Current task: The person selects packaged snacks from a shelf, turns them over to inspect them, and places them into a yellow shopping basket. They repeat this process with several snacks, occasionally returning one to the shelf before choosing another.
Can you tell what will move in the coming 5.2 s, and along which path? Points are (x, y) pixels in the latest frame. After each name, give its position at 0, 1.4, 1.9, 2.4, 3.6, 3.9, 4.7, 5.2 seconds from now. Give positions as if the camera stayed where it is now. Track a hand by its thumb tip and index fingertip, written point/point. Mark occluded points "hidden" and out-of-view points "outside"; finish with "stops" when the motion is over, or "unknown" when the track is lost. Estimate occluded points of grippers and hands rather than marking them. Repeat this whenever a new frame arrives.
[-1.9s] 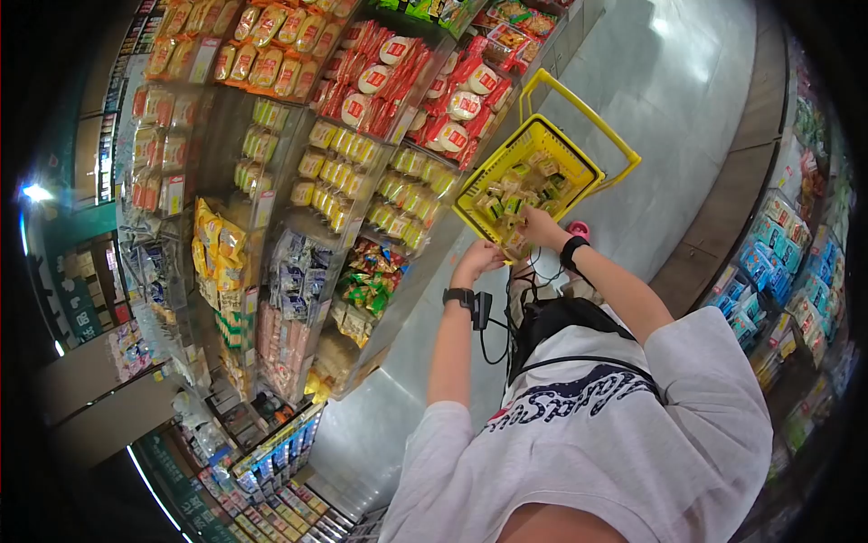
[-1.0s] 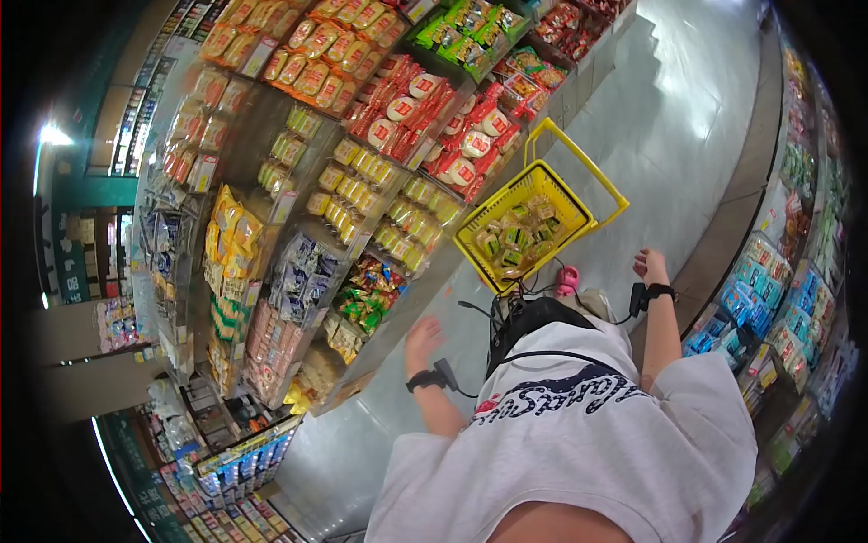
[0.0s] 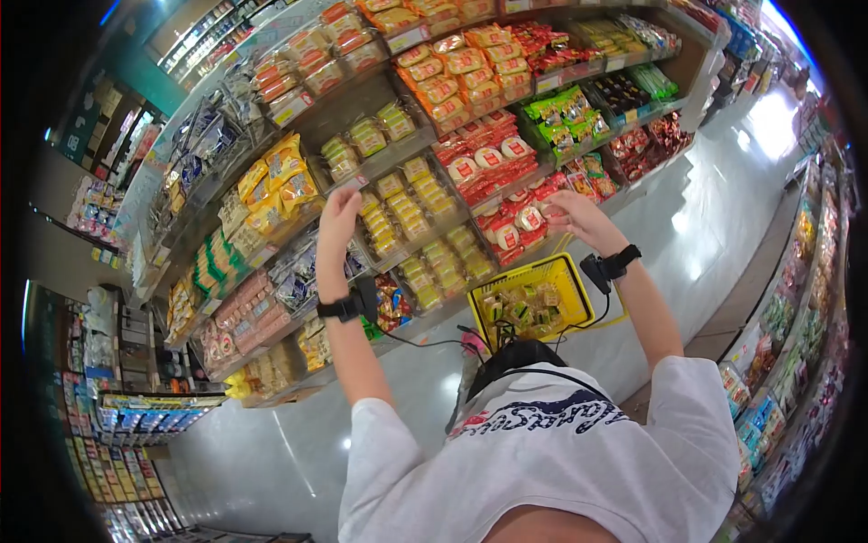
left hand: (356, 195)/(358, 190) (360, 168)/(333, 166) (357, 166)/(334, 165) (358, 166)/(343, 167) (359, 167)/(344, 172) (360, 168)/(341, 171) (355, 165)/(340, 170) (350, 162)/(335, 166)
right hand: (554, 197)/(549, 202) (348, 157)/(350, 153) (353, 165)/(346, 154) (352, 166)/(346, 155) (363, 167)/(366, 162) (366, 171)/(367, 171) (350, 171)/(351, 161) (349, 167)/(350, 161)

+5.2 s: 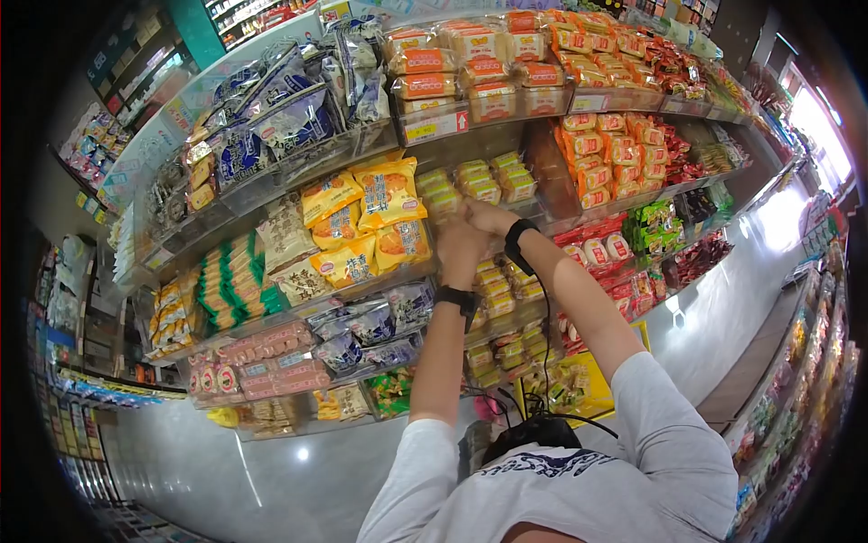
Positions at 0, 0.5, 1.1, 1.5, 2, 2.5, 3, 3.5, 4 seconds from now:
clear-wrapped cake with yellow-green label: (453, 214) (455, 215) (494, 227) (641, 382) (659, 479) (653, 515) outside outside outside
left hand: (486, 229)/(454, 221) (480, 233)/(451, 220) (500, 231)/(489, 215) (626, 398)/(623, 366) (636, 491)/(632, 471) (637, 532)/(634, 515) outside outside outside
right hand: (462, 224)/(462, 214) (464, 219)/(470, 220) (506, 227)/(501, 216) (676, 355)/(680, 352) (686, 451)/(686, 449) (674, 481)/(671, 478) outside outside outside

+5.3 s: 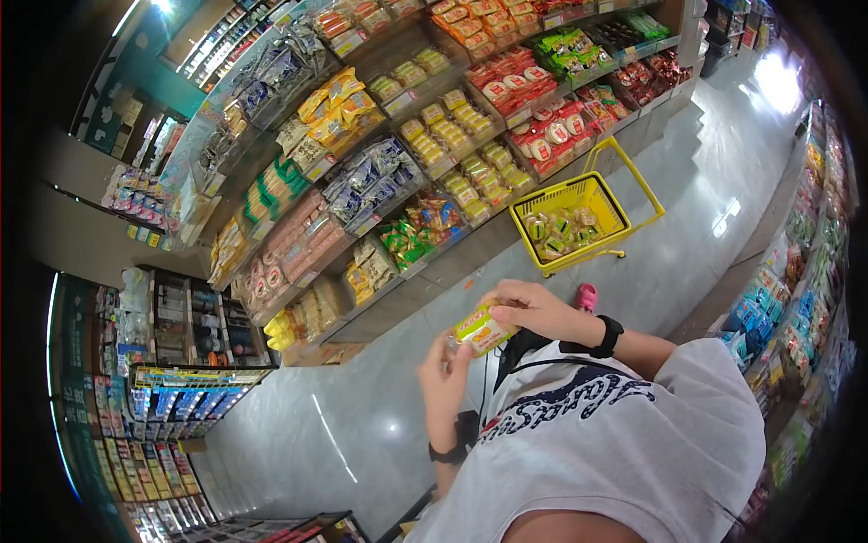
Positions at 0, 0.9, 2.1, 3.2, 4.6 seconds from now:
clear-wrapped cake with yellow-green label: (480, 330) (528, 198) (565, 177) hidden hidden
left hand: (466, 345)/(454, 332) (524, 218)/(500, 202) (550, 176)/(552, 182) (486, 251)/(484, 254) (362, 294)/(365, 297)
right hand: (495, 315)/(484, 309) (555, 189)/(534, 179) (567, 167)/(569, 179) (620, 141)/(616, 143) (492, 157)/(487, 160)

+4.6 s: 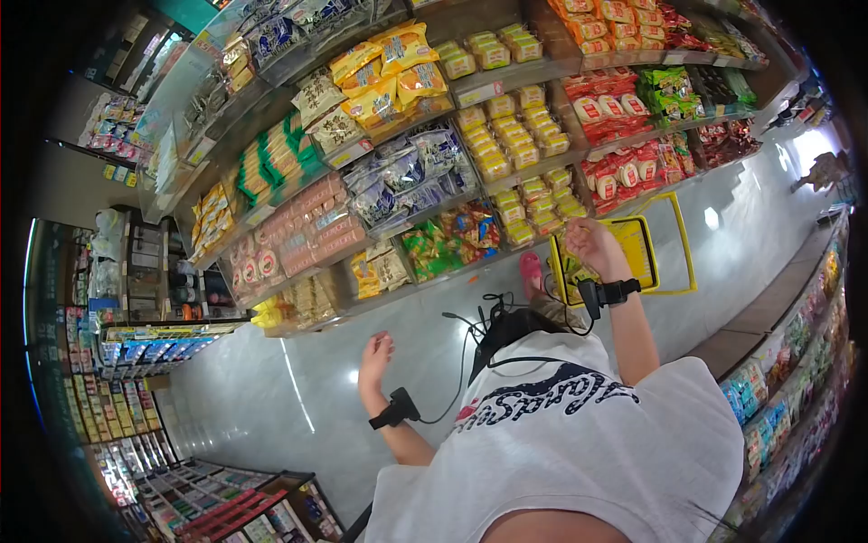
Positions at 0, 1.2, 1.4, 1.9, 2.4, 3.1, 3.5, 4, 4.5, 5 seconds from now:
clear-wrapped cake with yellow-green label: (460, 67) (460, 67) (460, 67) (458, 63) (459, 67) (466, 64) (461, 46) (472, 176) (468, 267) (564, 276)
left hand: (389, 336)/(389, 333) (464, 53)/(450, 56) (464, 53)/(440, 57) (465, 55)/(444, 56) (465, 68)/(432, 63) (480, 60)/(454, 55) (478, 39)/(458, 44) (474, 186)/(455, 177) (462, 307)/(443, 275) (558, 323)/(550, 286)
right hand: (584, 220)/(576, 220) (473, 48)/(466, 49) (470, 49)/(463, 51) (464, 54)/(472, 45) (470, 52)/(467, 52) (478, 55)/(481, 50) (471, 34)/(469, 24) (486, 194)/(470, 126) (462, 307)/(470, 233) (557, 321)/(598, 254)

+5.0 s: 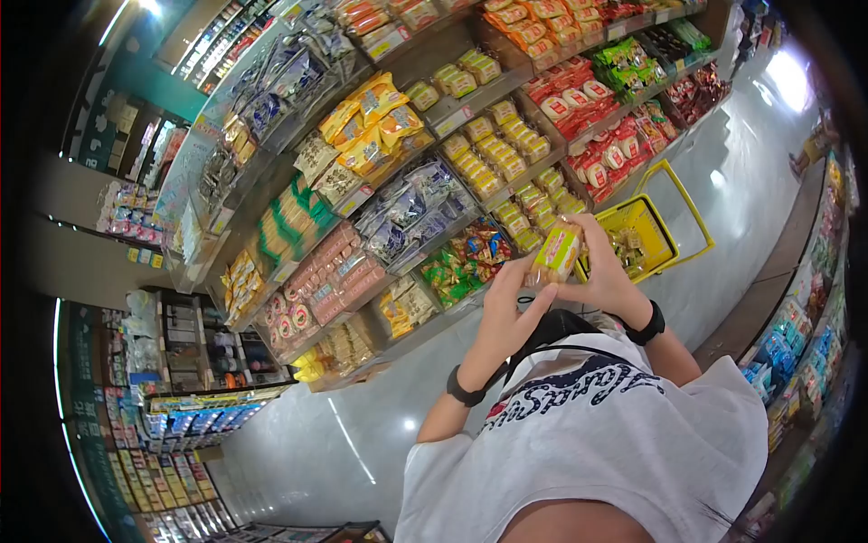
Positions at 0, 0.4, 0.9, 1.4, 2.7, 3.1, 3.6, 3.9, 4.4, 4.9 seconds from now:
clear-wrapped cake with yellow-green label: (556, 252) (657, 185) (673, 190) (652, 198) hidden hidden hidden hidden hidden hidden
left hand: (552, 289)/(537, 259) (655, 210)/(638, 191) (668, 200)/(656, 198) (648, 209)/(640, 212) (630, 210)/(624, 213) (687, 198)/(683, 200) (745, 248)/(746, 248) (703, 306)/(712, 301) (636, 392)/(654, 380) (596, 379)/(619, 370)
right hand: (553, 290)/(571, 219) (662, 213)/(671, 157) (687, 192)/(674, 171) (662, 189)/(657, 194) (679, 186)/(674, 188) (747, 133)/(740, 137) (725, 259)/(710, 272) (638, 350)/(625, 362) (505, 446)/(504, 451) unknown

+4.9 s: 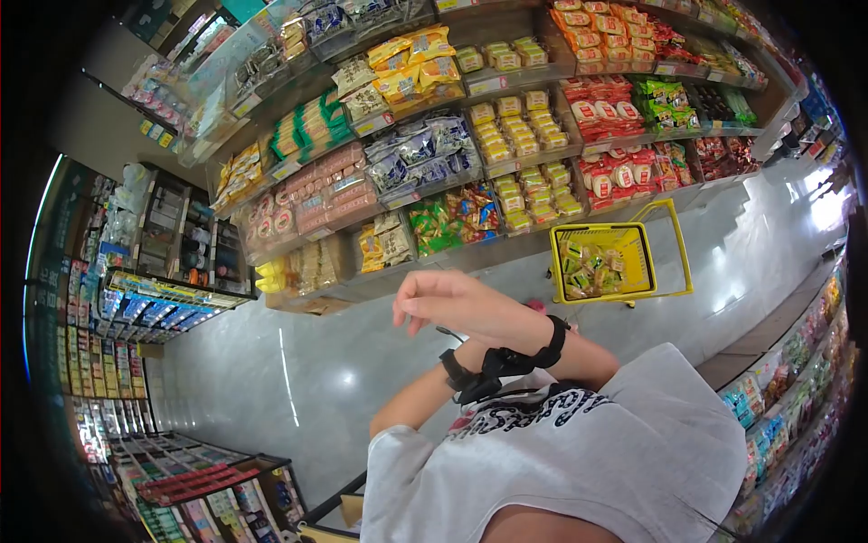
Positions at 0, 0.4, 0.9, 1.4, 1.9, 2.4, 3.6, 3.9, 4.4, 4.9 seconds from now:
clear-wrapped cake with yellow-green label: (505, 61) (505, 61) (505, 61) (505, 61) (505, 61) (507, 61) (511, 136) (523, 192) (575, 245) (650, 245)
left hand: (545, 328)/(570, 329) (535, 249)/(554, 249) (524, 106)/(533, 109) (486, 26)/(490, 31) (489, 47)/(489, 46) (496, 54)/(498, 56) (494, 151)/(487, 133) (507, 217)/(504, 191) (558, 264)/(558, 241) (652, 251)/(644, 227)

